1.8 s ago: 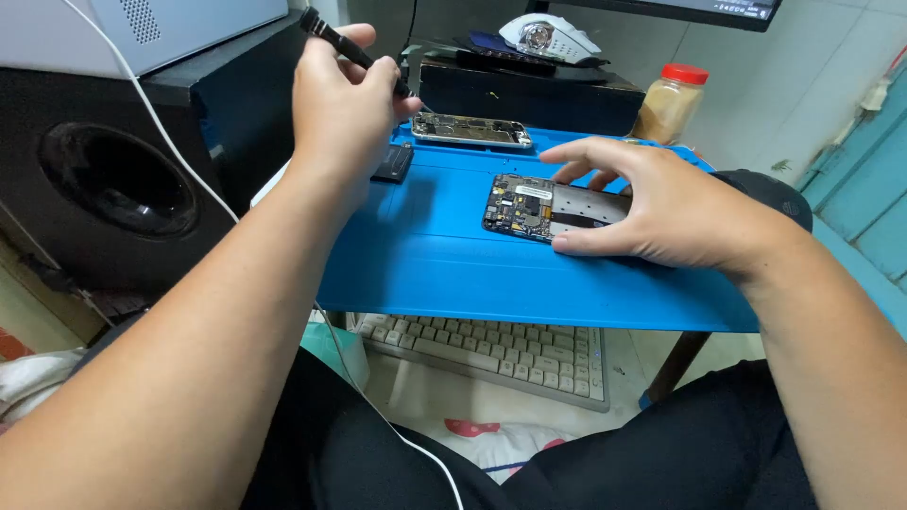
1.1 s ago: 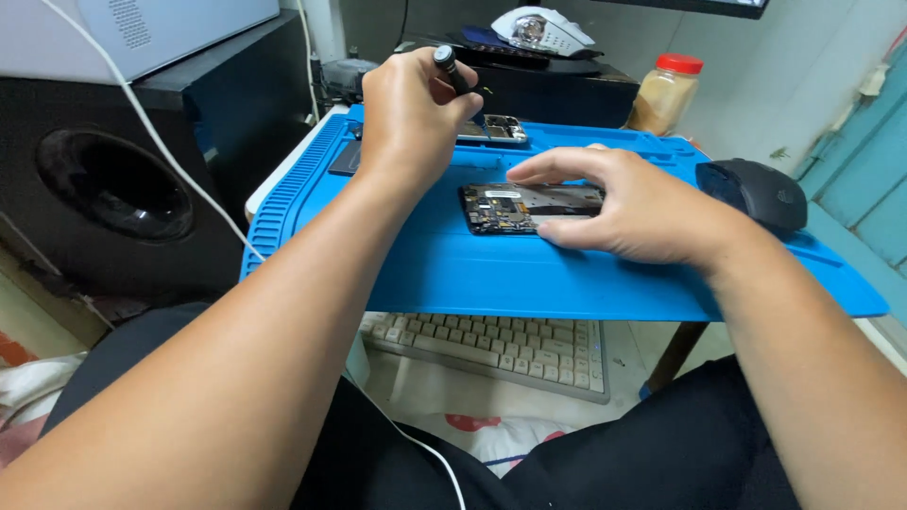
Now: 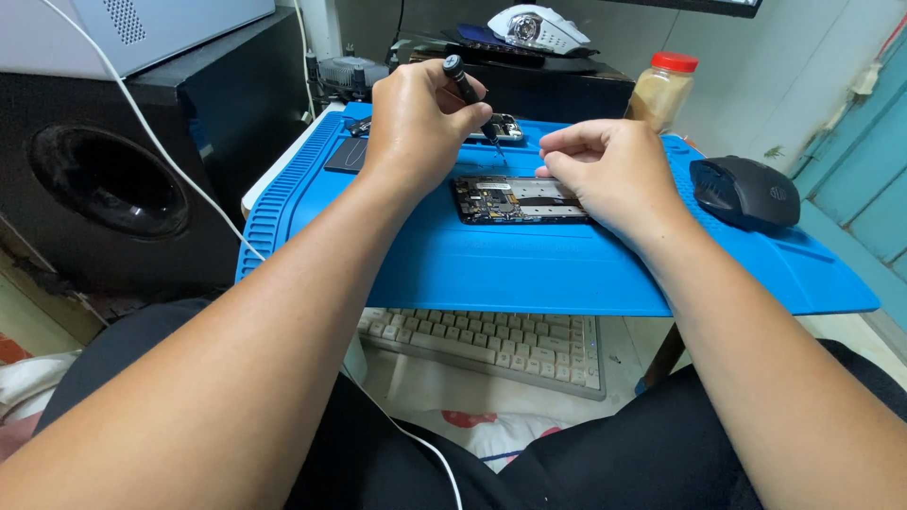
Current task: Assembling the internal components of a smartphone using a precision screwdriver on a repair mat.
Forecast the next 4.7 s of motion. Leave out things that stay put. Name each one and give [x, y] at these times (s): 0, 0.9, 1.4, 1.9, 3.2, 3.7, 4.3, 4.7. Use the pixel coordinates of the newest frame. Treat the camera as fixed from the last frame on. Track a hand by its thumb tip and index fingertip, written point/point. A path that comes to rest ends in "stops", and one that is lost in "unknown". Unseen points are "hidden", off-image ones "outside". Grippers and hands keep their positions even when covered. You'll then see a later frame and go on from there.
black precision screwdriver: [476, 108] [479, 100] [481, 104] [480, 103] [461, 89] [465, 90] [483, 92] [473, 93]
left hand: [489, 106]/[485, 97] [489, 97]/[486, 83] [492, 101]/[487, 85] [492, 101]/[485, 87] [473, 93]/[455, 6] [477, 92]/[464, 4] [484, 85]/[494, 15] [487, 66]/[474, 10]
right hand: [548, 157]/[538, 149] [527, 163]/[533, 159] [530, 163]/[538, 165] [528, 166]/[535, 165] [493, 183]/[482, 186] stops

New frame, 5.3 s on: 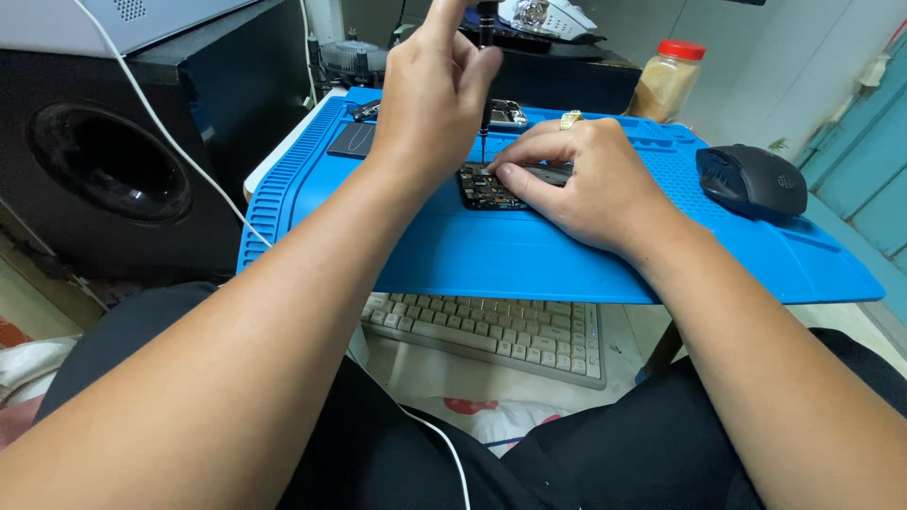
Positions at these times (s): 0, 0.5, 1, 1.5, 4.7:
black precision screwdriver: [486, 76] [492, 78] [494, 76] [490, 77] [403, 53]
left hand: [491, 51]/outside [498, 72]/outside [500, 63]/outside [501, 50]/outside [405, 33]/[379, 38]
right hand: [499, 171]/[490, 173] [499, 171]/[489, 175] [498, 170]/[489, 173] [499, 170]/[488, 171] [587, 10]/[544, 19]

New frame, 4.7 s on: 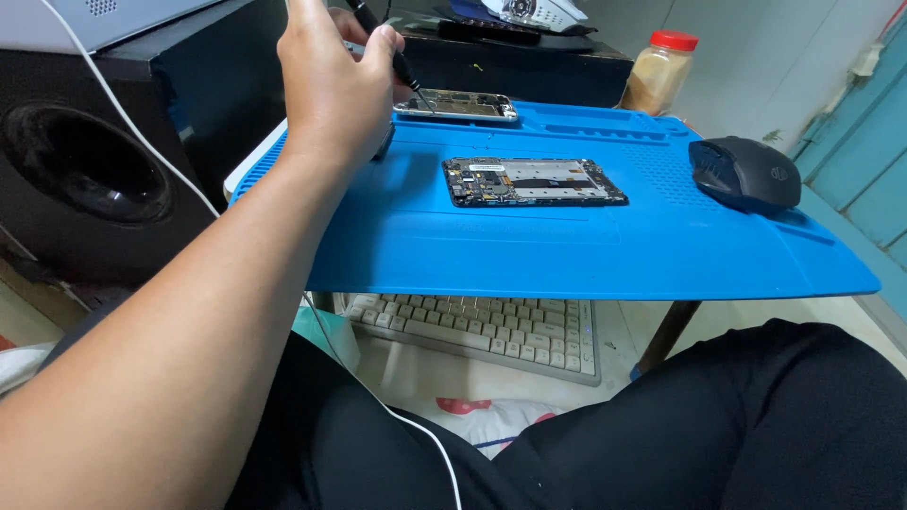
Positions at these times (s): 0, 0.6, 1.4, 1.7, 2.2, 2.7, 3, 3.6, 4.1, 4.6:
black precision screwdriver: [388, 50] [404, 54] [403, 61] [407, 64] [408, 65] [406, 66] [405, 67] [397, 46] [379, 48] [376, 48]
open black smartphone chassis with circuit board: [533, 183] [529, 188] [527, 186] [529, 186] [530, 186] [532, 186] [530, 187] [540, 193] [581, 190] [587, 146]
left hand: [390, 29]/[363, 35] [417, 53]/outside [413, 57]/outside [416, 59]/outside [422, 53]/outside [420, 46]/outside [420, 48]/outside [410, 20]/outside [376, 7]/[341, 27] [377, 17]/[347, 21]
right hand: [575, 2]/[531, 12] [507, 179]/[505, 163] [504, 202]/[499, 158] [505, 202]/[500, 160] [506, 203]/[501, 162] [511, 204]/[500, 163] [511, 205]/[499, 164] [514, 213]/[511, 157] [558, 150]/[539, 123] [612, 124]/[595, 94]

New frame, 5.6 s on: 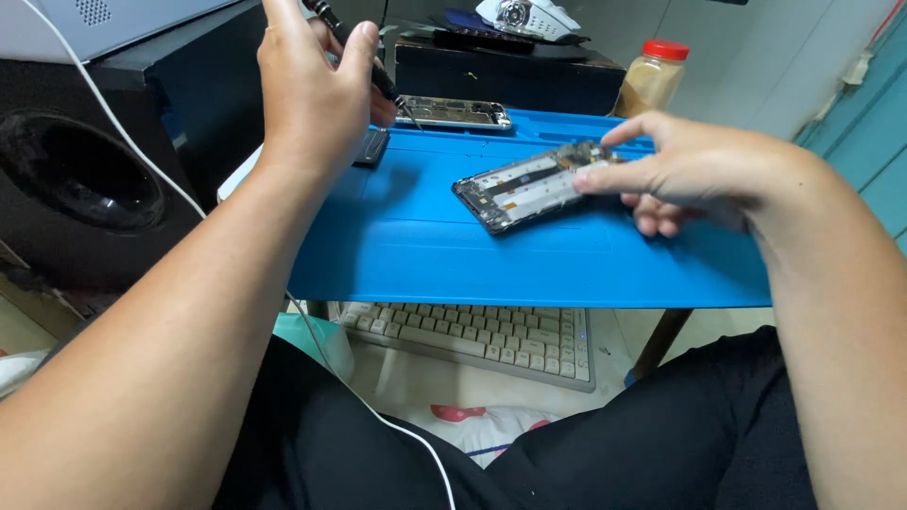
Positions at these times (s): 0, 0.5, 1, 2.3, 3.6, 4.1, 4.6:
open black smartphone chassis with circuit board: [540, 186] [538, 200] [536, 204] [539, 197] stops
small black phone speaker module: hidden hidden [359, 111] [513, 88] [463, 137] [467, 182] [476, 190]
left hand: [371, 26]/[338, 22] [385, 30]/outside [297, 30]/[348, 30] [503, 73]/[488, 92] [471, 165]/[459, 113] [475, 200]/[464, 158] [487, 210]/[476, 162]
right hand: [584, 185]/[601, 149] [564, 198]/[608, 185] [505, 227]/[493, 159] [529, 110]/[517, 81] [498, 215]/[488, 153] [497, 216]/[489, 168] [497, 214]/[483, 171]

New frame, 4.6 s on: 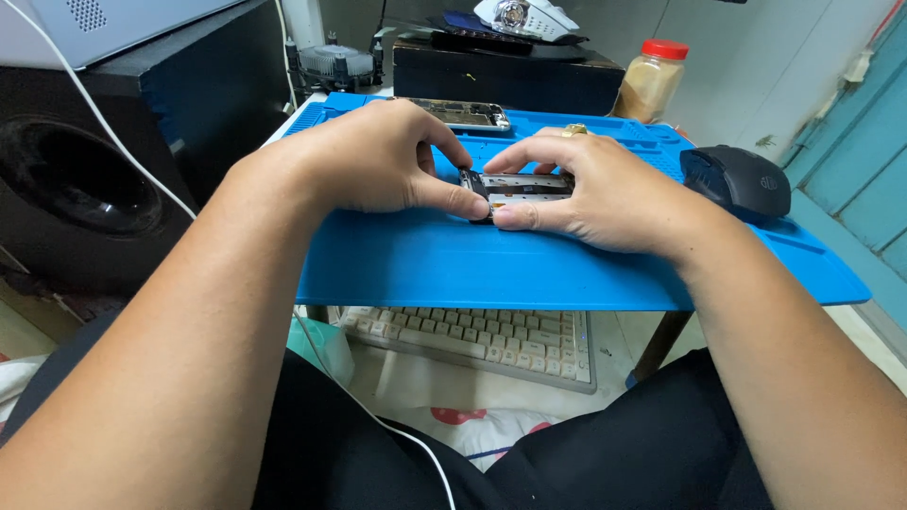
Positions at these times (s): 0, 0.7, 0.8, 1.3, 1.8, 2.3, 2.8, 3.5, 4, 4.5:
black precision screwdriver: hidden hidden hidden hidden [451, 93] [448, 91] [470, 89] [472, 90] [468, 90] [461, 83]
left hand: [488, 216]/[476, 166] [488, 217]/[473, 174] [481, 207]/[471, 176] [427, 89]/[465, 79] [445, 71]/[445, 55] [441, 72]/[440, 62] [459, 63]/[453, 42] [459, 67]/[458, 44] [467, 63]/[454, 40] [479, 44]/[464, 11]
right hand: [497, 219]/[483, 175] [492, 220]/[468, 192] [492, 220]/[467, 193] [489, 207]/[473, 194] [484, 188]/[471, 185] [547, 142]/[540, 134] [521, 155]/[527, 143] [523, 151]/[531, 156] [510, 165]/[520, 155] [461, 185]/[496, 154]

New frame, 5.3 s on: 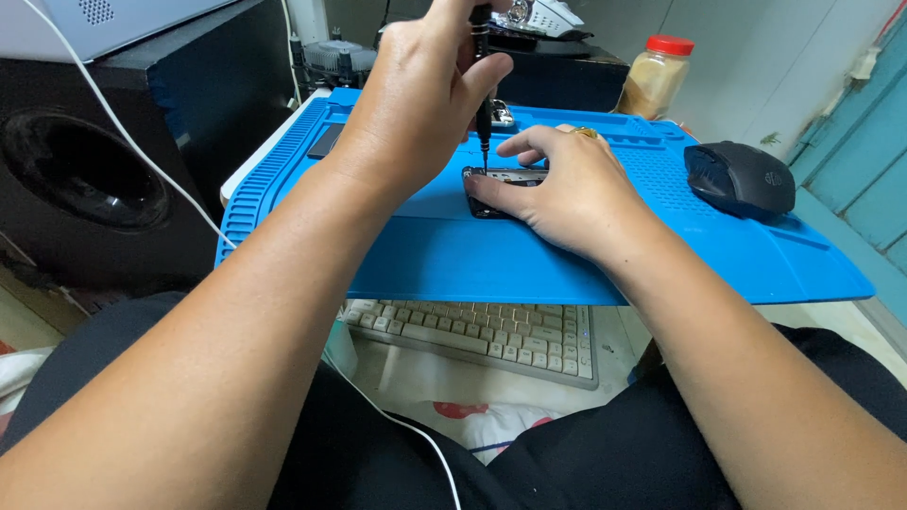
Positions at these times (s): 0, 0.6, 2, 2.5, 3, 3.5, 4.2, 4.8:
black precision screwdriver: [483, 82] [482, 86] [490, 86] [492, 86] [492, 86] [490, 85] [425, 91] [445, 80]
left hand: [502, 59]/outside [483, 36]/outside [498, 46]/outside [490, 46]/outside [495, 59]/outside [498, 75]/outside [433, 83]/[415, 38] [438, 61]/[423, 20]
right hand: [466, 181]/[496, 153] [467, 182]/[495, 155] [466, 182]/[492, 165] [466, 181]/[491, 167] [465, 181]/[491, 167] [465, 180]/[491, 168] [468, 184]/[492, 165] [505, 156]/[510, 160]

